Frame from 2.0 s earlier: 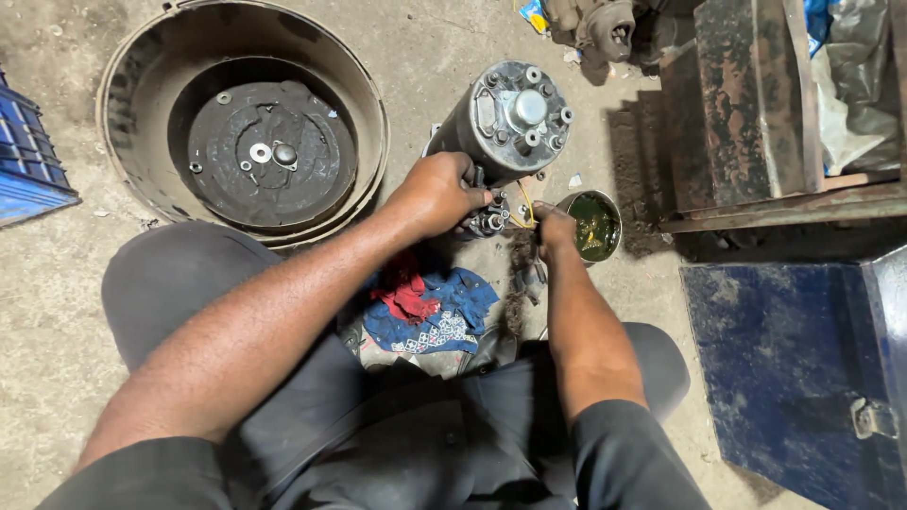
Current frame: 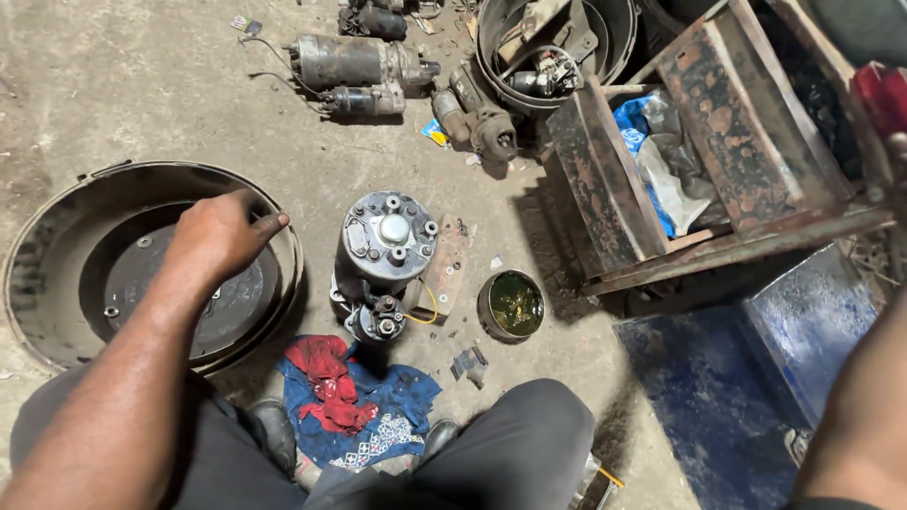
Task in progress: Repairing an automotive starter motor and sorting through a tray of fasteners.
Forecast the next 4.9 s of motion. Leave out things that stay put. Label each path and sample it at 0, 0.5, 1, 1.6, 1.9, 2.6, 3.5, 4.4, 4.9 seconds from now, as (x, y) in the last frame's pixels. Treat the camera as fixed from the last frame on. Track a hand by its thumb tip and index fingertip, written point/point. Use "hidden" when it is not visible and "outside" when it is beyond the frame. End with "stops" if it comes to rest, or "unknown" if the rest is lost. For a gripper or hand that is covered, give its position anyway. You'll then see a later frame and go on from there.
red rectangular tray of fasteners: (884, 102) outside outside (811, 182) (615, 258) (375, 380) (384, 417) (392, 421) (392, 421)
left hand: (287, 218)/(256, 211) (280, 221)/(247, 214) (257, 217)/(227, 212) (273, 188)/(257, 179) (366, 140)/(374, 127) (224, 309)/(235, 310) (247, 371)/(252, 347) (279, 353)/(276, 333) (273, 342)/(272, 326)

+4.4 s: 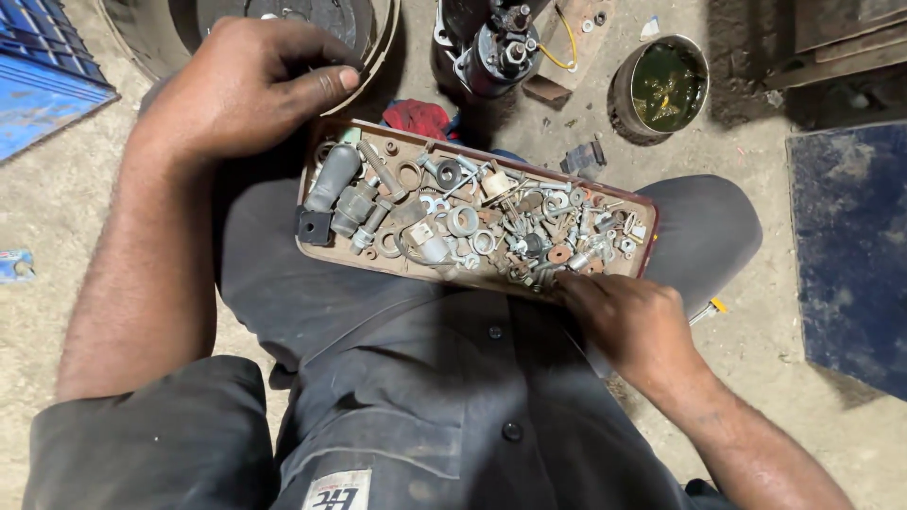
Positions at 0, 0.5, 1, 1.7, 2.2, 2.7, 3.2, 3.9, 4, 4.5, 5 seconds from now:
red rectangular tray of fasteners: (475, 215) (475, 215) (488, 234) (486, 243) (481, 241) (482, 244) (474, 247) (475, 245) (479, 245) (464, 235) (450, 229)
small silver nut: hidden (559, 298) (620, 208) (550, 54) (512, 53) (515, 47) (513, 51) (514, 50) (517, 48) (541, 198) hidden
left hand: (349, 87)/(346, 62) (342, 68)/(340, 48) (416, 246)/(419, 187) (389, 297)/(400, 251) (384, 284)/(398, 247) (370, 289)/(407, 250) (380, 285)/(403, 249) (381, 285)/(404, 248) (377, 282)/(405, 247) (393, 285)/(415, 254) (471, 275)/(500, 232)
right hand: (582, 303)/(566, 275) (572, 305)/(577, 295) (622, 221)/(635, 217) (551, 53)/(557, 30) (510, 62)/(513, 34) (510, 62)/(521, 33) (507, 65)/(511, 38) (514, 65)/(514, 35) (516, 62)/(519, 36) (549, 196)/(549, 165) (564, 253)/(557, 228)

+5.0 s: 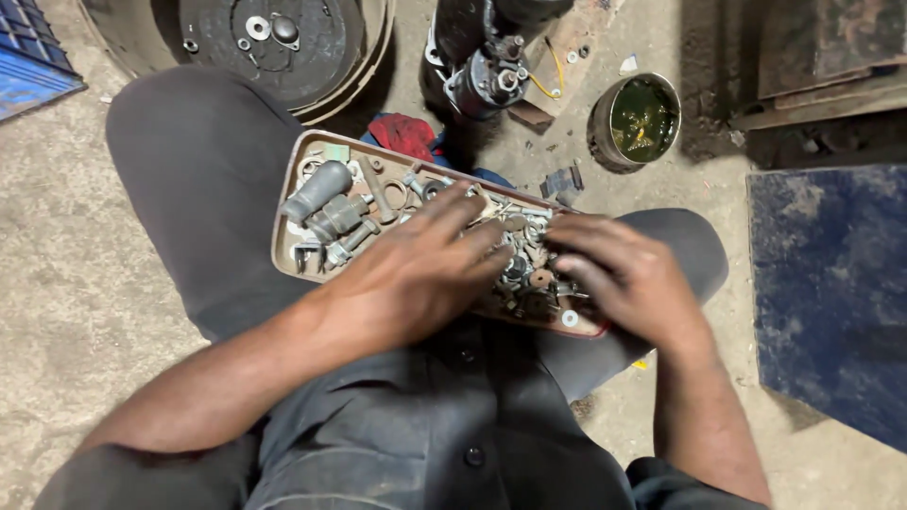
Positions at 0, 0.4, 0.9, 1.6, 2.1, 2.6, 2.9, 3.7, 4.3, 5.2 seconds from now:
red rectangular tray of fasteners: (446, 237) (452, 231) (450, 240) (466, 241) (467, 237) (455, 233) (458, 232) (456, 236) (457, 236) (456, 248)
left hand: (471, 285)/(502, 244) (450, 286)/(467, 256) (433, 313)/(440, 281) (442, 316)/(459, 281) (473, 288)/(488, 270) (431, 248)/(446, 227) (434, 252)/(448, 228) (447, 255)/(469, 226) (386, 292)/(405, 213) (520, 279)/(535, 239)
right hand: (561, 265)/(555, 240) (567, 308)/(553, 272) (600, 276)/(581, 264) (578, 233)/(580, 210) (537, 275)/(533, 252) (579, 280)/(580, 258) (632, 257)/(636, 244) (559, 296)/(577, 244) (585, 325)/(602, 264) (565, 302)/(596, 242)

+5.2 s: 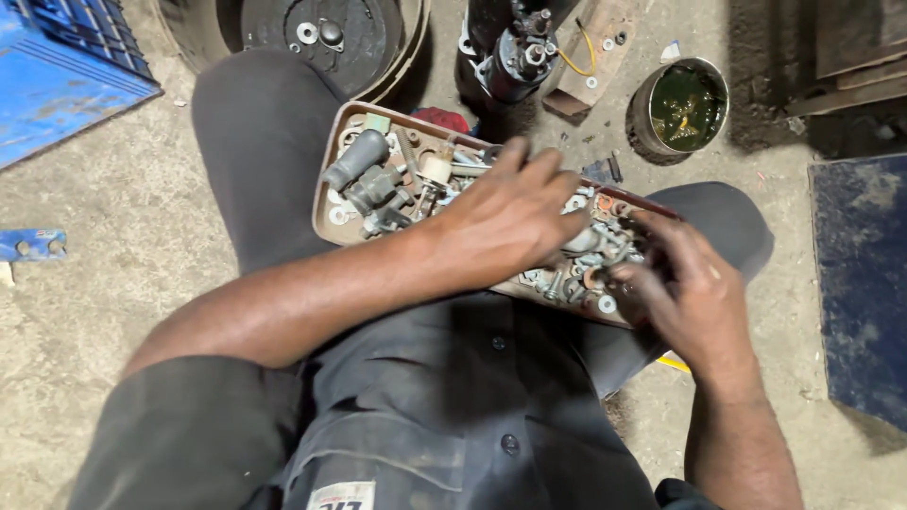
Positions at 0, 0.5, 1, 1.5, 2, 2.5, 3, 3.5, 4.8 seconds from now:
red rectangular tray of fasteners: (496, 215) (496, 215) (496, 215) (513, 230) (509, 228) (500, 225) (495, 225) (494, 227) (503, 235)
left hand: (556, 256)/(573, 215) (360, 183)/(338, 132) (316, 190)/(297, 148) (418, 228)/(403, 167) (408, 227)/(402, 169) (398, 218)/(376, 173) (388, 213)/(353, 169) (389, 215)/(352, 171) (498, 290)/(503, 269)
right hand: (603, 281)/(636, 220) (552, 235)/(548, 210) (540, 270)/(501, 233) (557, 320)/(523, 291) (495, 240)/(478, 220) (536, 274)/(504, 250) (497, 269)/(467, 243) (478, 240)/(493, 226) (373, 216)/(352, 176)

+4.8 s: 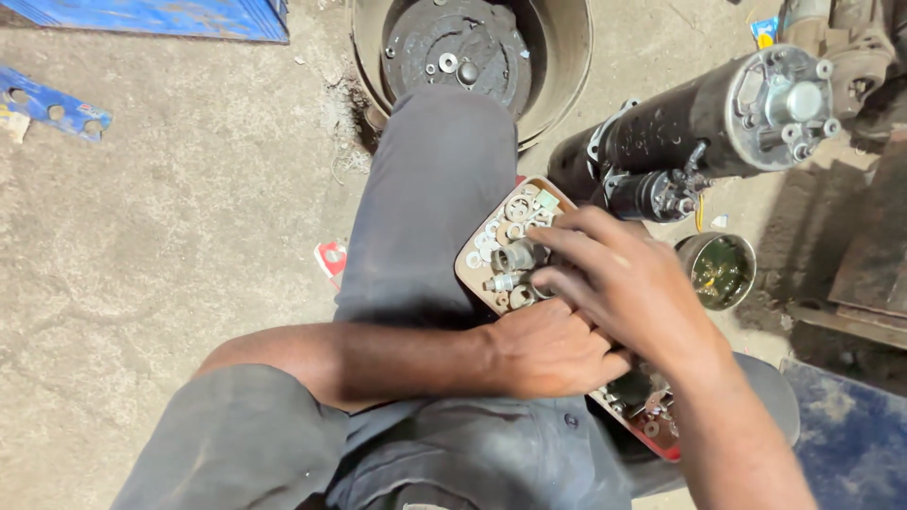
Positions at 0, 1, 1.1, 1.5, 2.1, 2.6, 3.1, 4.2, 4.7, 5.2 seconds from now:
small metal washer: hidden hidden hidden hidden (483, 197) (534, 253) (600, 292) hidden hidden hidden
small dark hex nut: hidden hidden hidden hidden hidden (600, 275) (600, 304) (771, 285) (701, 188) (709, 180)
left hand: (597, 366)/(605, 350) (504, 237)/(512, 207) (504, 244)/(504, 218) (495, 259)/(501, 237) (478, 209)/(479, 183) (526, 253)/(528, 220) (596, 299)/(607, 249) (693, 179)/(707, 177) (676, 164)/(685, 157) (672, 137)/(678, 136)
right hand: (550, 264)/(553, 225) (599, 370)/(614, 320) (604, 363)/(615, 313) (580, 254)/(586, 226) (578, 272)/(543, 240) (598, 284)/(590, 257) (593, 316)/(611, 284) (760, 284)/(782, 270) (715, 204)/(724, 181) (710, 186)/(717, 176)

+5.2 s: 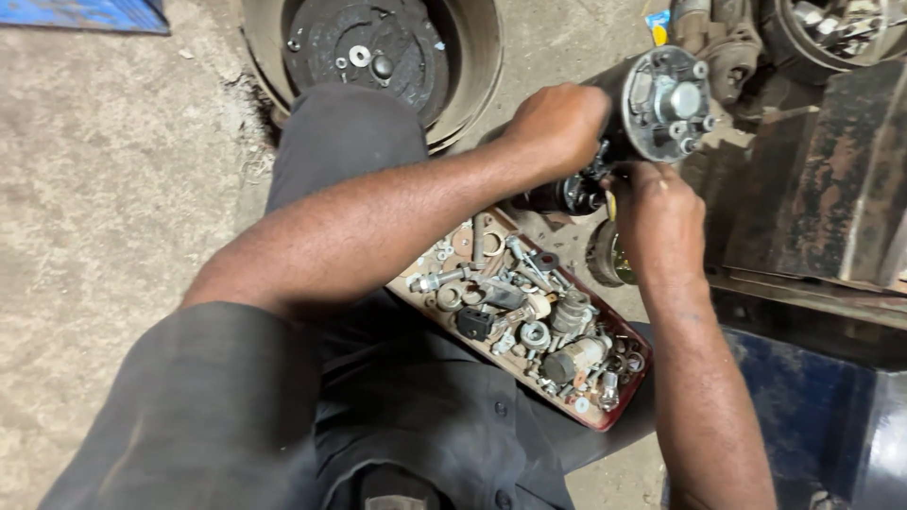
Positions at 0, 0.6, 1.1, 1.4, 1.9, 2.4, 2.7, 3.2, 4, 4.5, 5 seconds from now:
left hand: (578, 134)/(583, 133) (596, 117)/(592, 101) (600, 108)/(595, 98) (599, 108)/(594, 96) (598, 111)/(591, 96) (578, 160)/(579, 153) (572, 164)/(579, 157) (589, 165)/(594, 156) (592, 157)/(610, 149) (585, 154)/(603, 151) (589, 164)/(598, 156)
right hand: (614, 179)/(618, 169) (618, 177)/(624, 164) (628, 180)/(630, 165) (624, 182)/(623, 160) (619, 176)/(627, 161) (616, 165)/(643, 176) (626, 177)/(628, 161) (613, 177)/(633, 171) (607, 174)/(638, 174) (629, 192)/(636, 200) (584, 211)/(616, 212)

